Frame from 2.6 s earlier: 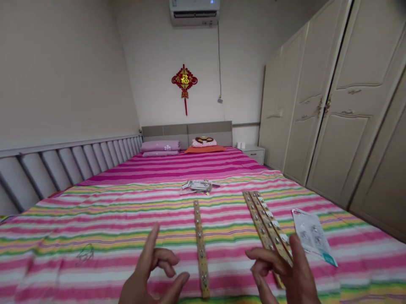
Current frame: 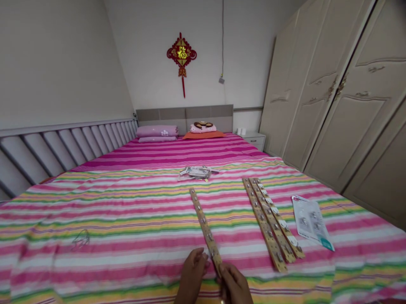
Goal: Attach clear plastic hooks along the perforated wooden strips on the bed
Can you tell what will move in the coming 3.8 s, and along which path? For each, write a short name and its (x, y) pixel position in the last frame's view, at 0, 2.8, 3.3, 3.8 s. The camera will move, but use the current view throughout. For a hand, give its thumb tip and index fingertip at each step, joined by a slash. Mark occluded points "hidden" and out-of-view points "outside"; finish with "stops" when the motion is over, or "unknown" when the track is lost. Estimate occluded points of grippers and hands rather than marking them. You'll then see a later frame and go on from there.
right hand: (220, 264)/(217, 272) (164, 292)/(169, 281) unknown

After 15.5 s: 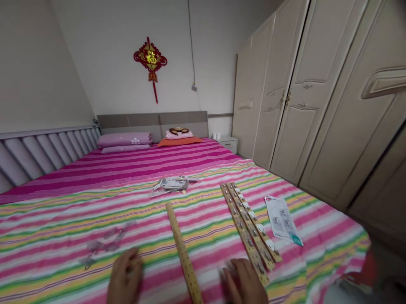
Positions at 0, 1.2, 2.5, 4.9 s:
perforated wooden strip: (240, 225) (231, 233) (203, 244) (177, 239)
left hand: (153, 257)/(151, 247) (206, 272)/(204, 257) (203, 259)/(196, 266) (166, 247)/(168, 253)
right hand: (226, 270)/(227, 262) (239, 261)/(237, 242) (204, 265)/(195, 265) (173, 287)/(179, 271)

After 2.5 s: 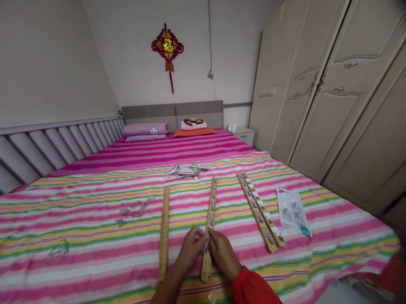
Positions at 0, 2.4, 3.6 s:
perforated wooden strip: (211, 220) (191, 213) (165, 213)
left hand: (209, 231)/(203, 236) (179, 218)/(181, 222) (158, 203)/(157, 210)
right hand: (211, 237)/(203, 235) (184, 246)/(189, 237) (163, 238)/(163, 226)

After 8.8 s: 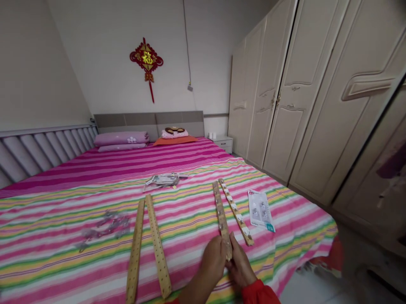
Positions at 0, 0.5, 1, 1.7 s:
perforated wooden strip: (221, 215) (202, 212) (150, 217) (138, 227)
clear plastic hook: hidden (195, 242) (133, 237) hidden
left hand: (226, 238)/(227, 247) (193, 238)/(197, 242) (127, 231)/(129, 241) (96, 237)/(100, 234)
right hand: (228, 229)/(225, 241) (207, 242)/(201, 241) (148, 239)/(147, 244) (135, 245)/(136, 254)

